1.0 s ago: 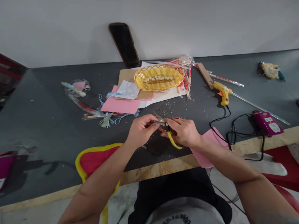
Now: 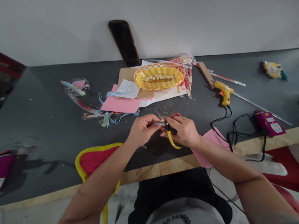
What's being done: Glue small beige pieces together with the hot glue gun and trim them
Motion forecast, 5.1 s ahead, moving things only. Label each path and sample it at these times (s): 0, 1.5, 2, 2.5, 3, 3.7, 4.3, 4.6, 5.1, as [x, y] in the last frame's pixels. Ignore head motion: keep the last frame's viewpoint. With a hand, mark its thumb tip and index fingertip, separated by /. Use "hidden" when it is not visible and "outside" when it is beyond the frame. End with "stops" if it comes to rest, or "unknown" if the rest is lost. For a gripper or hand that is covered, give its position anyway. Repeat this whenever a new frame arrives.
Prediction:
right hand: [160, 134]/[163, 118] [161, 135]/[163, 119] [161, 137]/[162, 122] [160, 135]/[162, 120] [160, 137]/[162, 120] [160, 136]/[160, 127] [160, 136]/[162, 119] stops

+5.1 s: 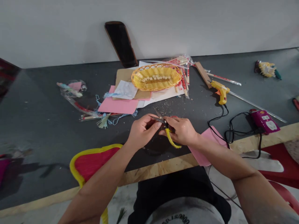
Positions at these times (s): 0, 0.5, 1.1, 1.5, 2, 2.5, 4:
scissors with yellow and red handles: [168, 126] [167, 125] [168, 128] [168, 129] [171, 120] [174, 108] [165, 122]
thin beige wooden stick: [156, 121] [155, 122] [154, 122] [154, 122] [149, 115] [149, 117] [151, 117]
left hand: [161, 121]/[160, 121] [158, 123]/[159, 125] [160, 122]/[159, 124] [159, 121]/[158, 124] [154, 114]/[154, 114] [153, 114]/[154, 116] [157, 119]/[156, 118]
right hand: [159, 132]/[161, 119] [158, 135]/[160, 116] [158, 134]/[162, 121] [159, 135]/[161, 127] [163, 124]/[164, 112] [173, 113]/[173, 105] [161, 130]/[160, 116]

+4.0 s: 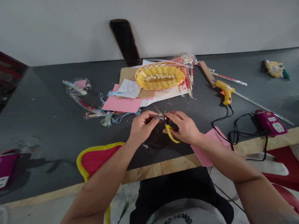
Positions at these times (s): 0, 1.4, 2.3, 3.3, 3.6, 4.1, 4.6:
scissors with yellow and red handles: [168, 122] [168, 124] [174, 119] [172, 121] stops
thin beige wooden stick: [154, 116] [155, 119] [143, 118] [138, 120] stops
left hand: [160, 118]/[159, 117] [161, 120]/[159, 119] [144, 107]/[143, 114] [140, 107]/[140, 109] [141, 107]/[142, 109] [142, 107]/[143, 108] [143, 108]/[143, 110]
right hand: [164, 129]/[163, 116] [162, 132]/[161, 115] [167, 125]/[166, 111] [167, 125]/[166, 113] stops

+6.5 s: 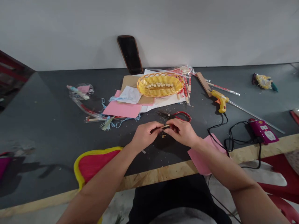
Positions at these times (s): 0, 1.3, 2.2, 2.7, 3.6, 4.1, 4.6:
scissors with yellow and red handles: [176, 118] [176, 118] [176, 118] [176, 118] [176, 118] [175, 119] [178, 111]
thin beige wooden stick: [162, 128] [164, 128] [163, 125] [163, 126] [163, 126] [159, 121] [154, 118]
left hand: [162, 129]/[166, 128] [162, 128]/[163, 128] [160, 126]/[161, 127] [161, 127]/[161, 127] [161, 127]/[162, 128] [157, 122]/[158, 122] [153, 118]/[154, 120]
right hand: [166, 129]/[166, 126] [169, 129]/[168, 128] [187, 109]/[180, 109] [177, 116]/[177, 112] [175, 123]/[177, 108] [175, 123]/[175, 119] [178, 118]/[178, 107]

